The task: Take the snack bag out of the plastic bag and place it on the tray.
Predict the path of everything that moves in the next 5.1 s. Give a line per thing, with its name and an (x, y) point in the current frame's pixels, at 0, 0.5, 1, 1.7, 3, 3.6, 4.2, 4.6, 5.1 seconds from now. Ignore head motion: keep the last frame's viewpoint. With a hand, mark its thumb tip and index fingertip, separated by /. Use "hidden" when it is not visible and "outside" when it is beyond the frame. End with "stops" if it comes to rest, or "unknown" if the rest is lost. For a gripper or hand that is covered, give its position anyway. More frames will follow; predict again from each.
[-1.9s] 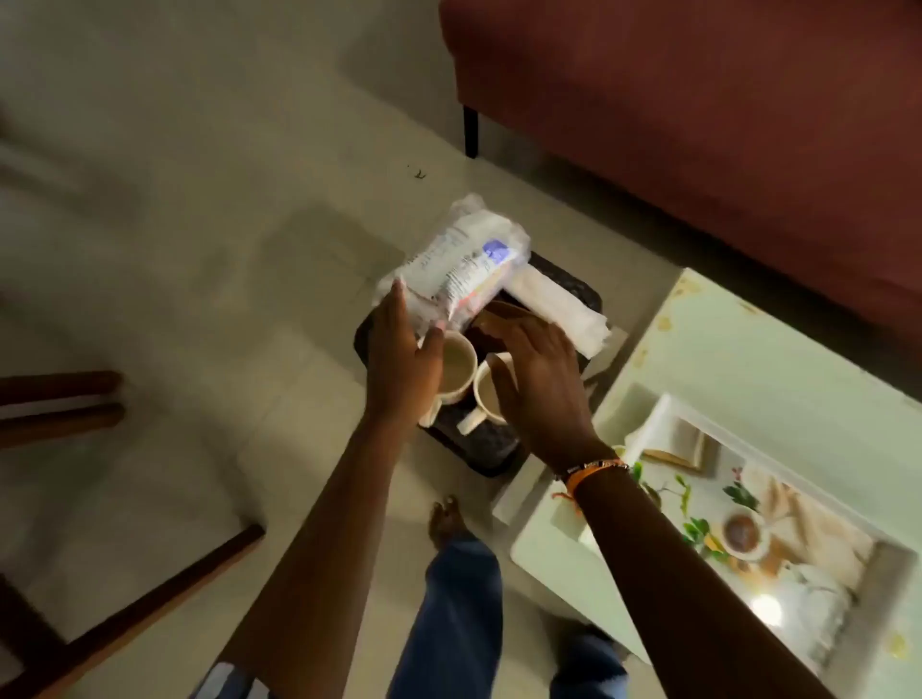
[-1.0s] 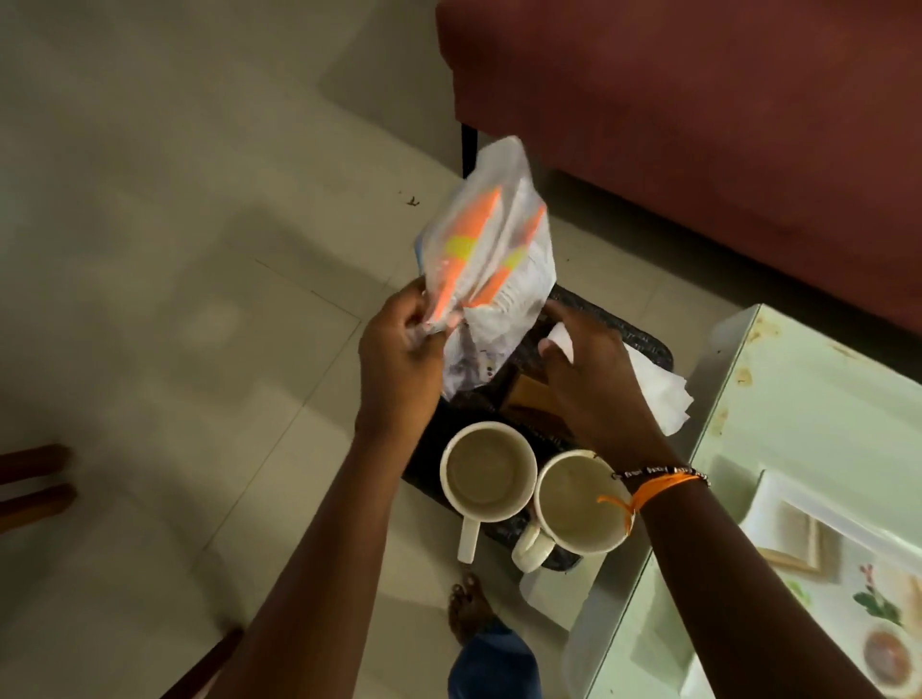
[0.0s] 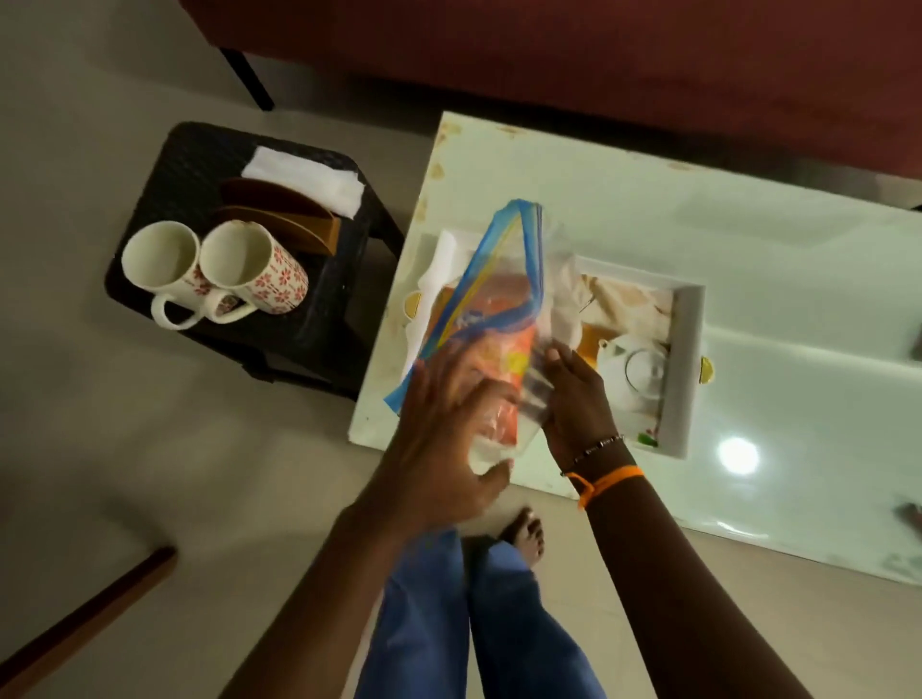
clear zip bag with blue seal: (493, 329) (498, 363) (508, 358) (435, 347) (513, 360) (434, 329) (460, 330) (502, 344) (512, 342)
orange Kurkure snack packet: hidden hidden (498, 378) (430, 324) (678, 408) stops
orange Kurkure snack packet: hidden hidden hidden hidden hidden (397, 336) (587, 302) (745, 327) (696, 320)
left hand: (513, 461)/(519, 394) (468, 401)/(469, 382) (465, 342)/(473, 370) (414, 346)/(410, 377) (540, 393)/(532, 410) (396, 372)/(399, 374) (513, 344)/(500, 337) (570, 369)/(556, 377) (588, 375)/(576, 382)
right hand: (544, 349)/(527, 336) (578, 360)/(586, 341) (530, 389)/(540, 377) (410, 342)/(422, 336) (663, 424)/(686, 457) (396, 332)/(409, 313) (623, 334)/(616, 328) (752, 349)/(762, 352) (681, 382)/(693, 373)

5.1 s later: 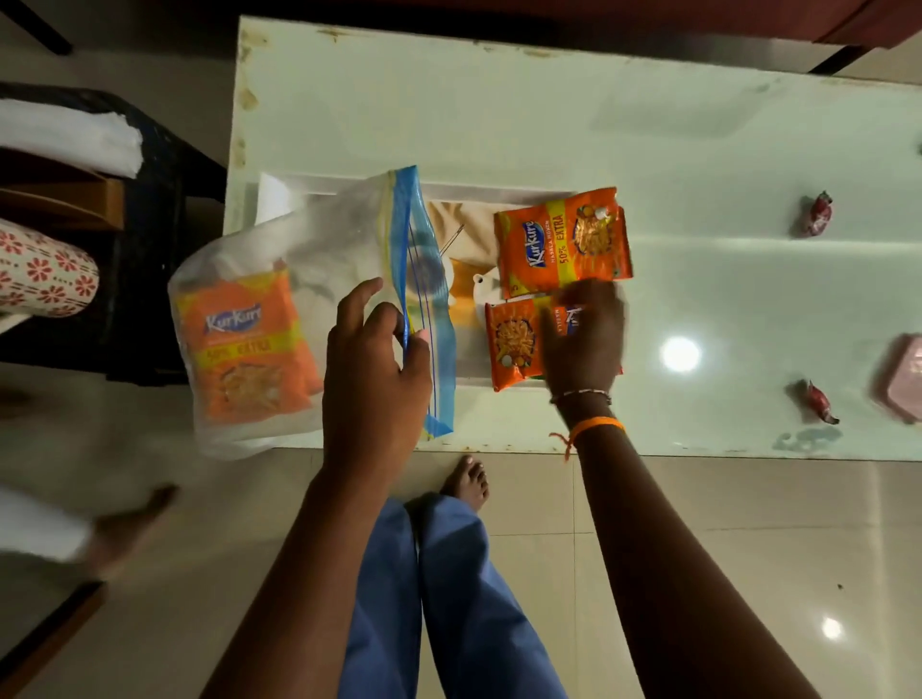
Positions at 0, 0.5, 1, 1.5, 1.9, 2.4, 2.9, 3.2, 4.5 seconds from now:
clear zip bag with blue seal: (314, 303) (301, 306) (213, 297) (157, 373) (194, 348) (256, 338) (259, 328) (256, 333) (195, 313)
orange Kurkure snack packet: (547, 340) (571, 331) (547, 340) stops
orange Kurkure snack packet: (248, 346) (233, 350) (197, 331) (107, 391) (219, 350) (484, 309) (475, 318) (449, 357) (440, 361)
orange Kurkure snack packet: hidden hidden hidden hidden hidden (180, 362) (194, 339) (188, 350) (256, 293)
left hand: (419, 324)/(409, 336) (404, 336)/(390, 344) (207, 365)/(182, 322) (52, 414)/(17, 362) (183, 394)/(182, 365) (304, 358)/(291, 356) (273, 353)/(263, 352) (287, 366)/(276, 364) (225, 329)/(213, 305)
right hand: (548, 307)/(559, 296) (498, 339)/(505, 303) (273, 324)/(252, 309) (224, 329)/(246, 275) (210, 311)/(205, 333) (497, 333)/(551, 311) (479, 345)/(505, 327) (397, 419)/(414, 376) (280, 286)/(251, 288)

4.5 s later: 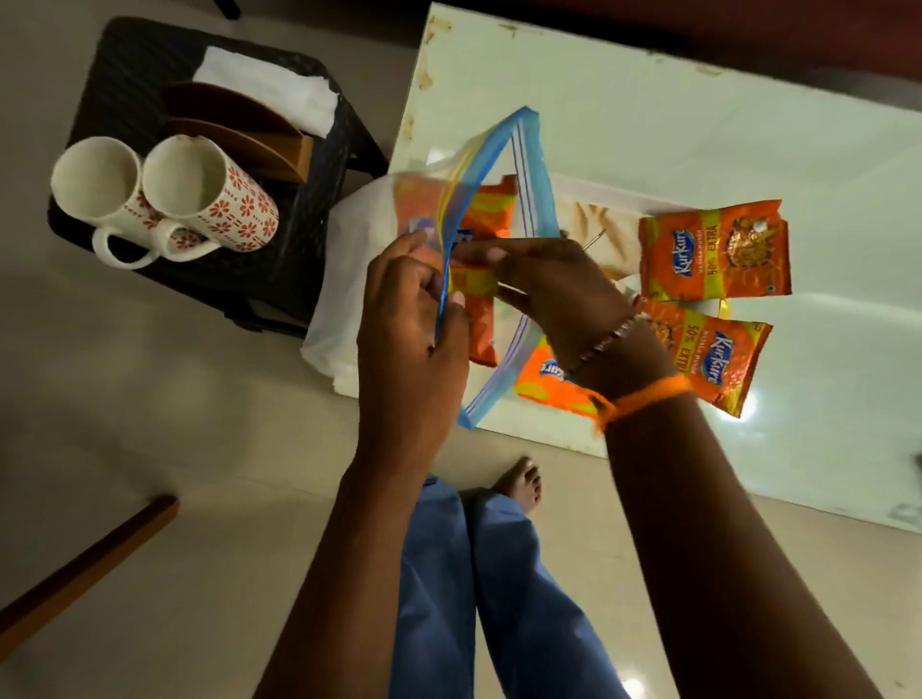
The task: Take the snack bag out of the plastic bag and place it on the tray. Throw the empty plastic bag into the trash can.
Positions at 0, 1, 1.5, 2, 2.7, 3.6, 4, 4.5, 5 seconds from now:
clear zip bag with blue seal: (425, 267) (505, 268) (561, 330) (530, 231) (657, 339) outside outside outside outside
orange Kurkure snack packet: (458, 259) (604, 205) stops
left hand: (450, 286)/(437, 263) (501, 310)/(497, 305) (521, 348)/(521, 330) (264, 224)/(433, 237) (459, 300)/(474, 233) (882, 440)/(808, 421) outside outside outside
right hand: (486, 256)/(456, 253) (637, 207)/(614, 191) unknown

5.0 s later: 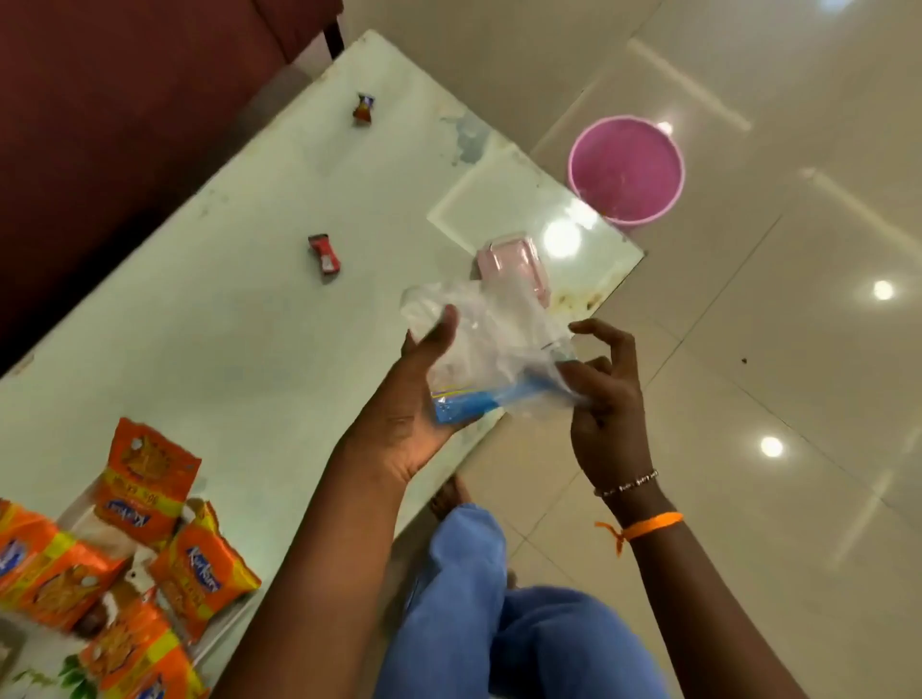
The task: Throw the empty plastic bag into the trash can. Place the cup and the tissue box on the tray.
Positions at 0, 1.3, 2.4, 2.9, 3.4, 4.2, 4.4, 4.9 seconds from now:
clear zip bag with blue seal: (490, 350) (642, 118) (597, 406) hidden hidden hidden hidden hidden
left hand: (457, 315)/(480, 314) (610, 142)/(601, 146) (280, 667)/(275, 640) outside outside outside outside outside
right hand: (582, 392)/(538, 359) (619, 161)/(607, 151) (309, 607)/(280, 645) outside outside outside outside outside

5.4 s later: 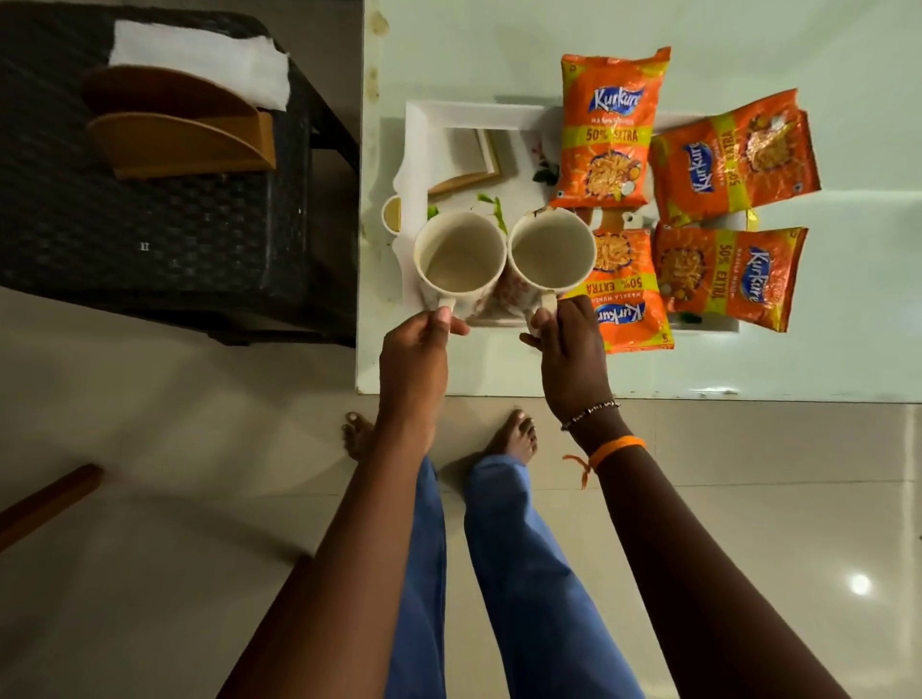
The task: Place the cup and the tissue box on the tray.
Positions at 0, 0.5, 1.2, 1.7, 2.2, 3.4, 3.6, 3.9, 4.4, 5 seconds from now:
wooden tissue holder: (182, 124) (182, 124) (182, 124) (182, 130) (360, 137) (489, 209) (500, 218) stops
folded white tissues: (202, 61) (202, 61) (202, 61) (202, 61) (202, 61) (202, 61) (202, 61) (202, 61) (240, 70) (501, 181)
left hand: (445, 305)/(472, 332) (465, 320)/(466, 323) (222, 246)/(222, 224) (105, 184)/(101, 160) (260, 168)/(235, 121) (398, 206)/(411, 206) (318, 186)/(339, 178) (174, 139)/(214, 145) (175, 109)/(199, 112) (430, 199)/(432, 171)
right hand: (545, 306)/(532, 321) (542, 332)/(552, 333) (268, 208)/(270, 210) (193, 137)/(191, 68) (379, 128)/(402, 85) (505, 190)/(510, 148) (391, 181)/(389, 149) (243, 109)/(277, 78) (297, 81)/(302, 67) (557, 184)/(557, 153)

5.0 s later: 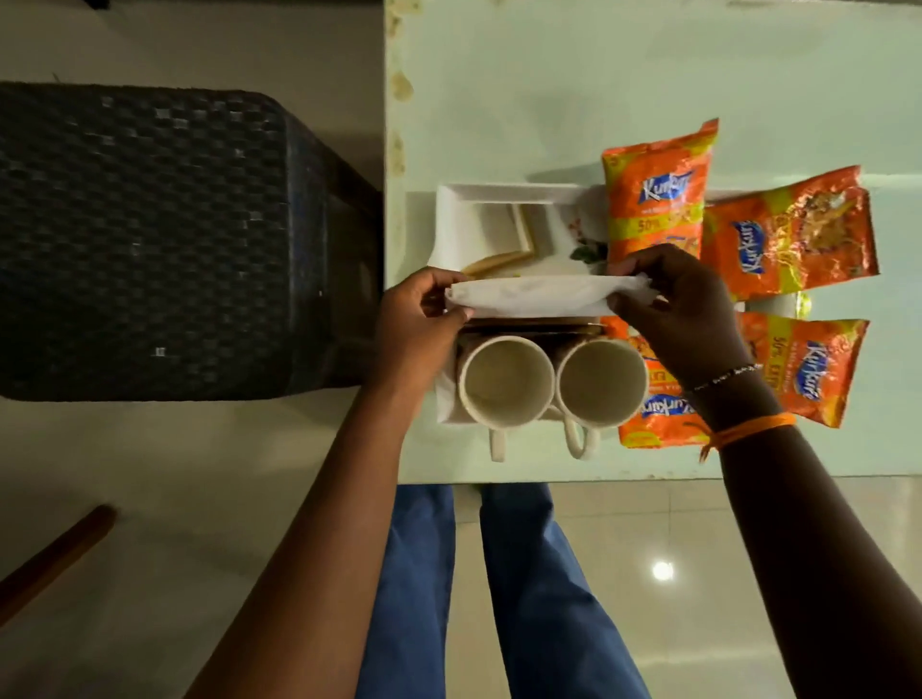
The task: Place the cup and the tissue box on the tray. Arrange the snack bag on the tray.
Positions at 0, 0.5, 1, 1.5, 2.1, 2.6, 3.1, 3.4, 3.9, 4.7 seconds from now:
orange Kurkure snack packet: (792, 365) (792, 365) (792, 365) (754, 362) (756, 364) (761, 372) (750, 371) (757, 359) (779, 366) (780, 361)
orange Kurkure snack packet: (789, 235) (789, 235) (789, 235) (789, 235) (789, 235) (771, 235) (810, 246) stops
orange Kurkure snack packet: (660, 392) (660, 392) (660, 392) (688, 375) (676, 402) stops
orange Kurkure snack packet: (657, 199) (657, 199) (676, 205) stops
left hand: (468, 308)/(472, 282) (485, 267)/(510, 248) (654, 230)/(668, 190) (740, 351)/(737, 291) (716, 407)/(706, 331) (748, 387)/(773, 308) (767, 396)/(802, 313) (793, 396)/(799, 305) (850, 412)/(832, 337) (435, 430)/(430, 394)
right hand: (608, 297)/(610, 271) (690, 306)/(685, 283) (680, 289)/(703, 245) (749, 337)/(749, 301) (724, 347)/(702, 322) (828, 245)/(867, 227) (865, 264)/(860, 256) (854, 256)/(856, 248) (900, 297)/(903, 276) (778, 428)/(778, 408)

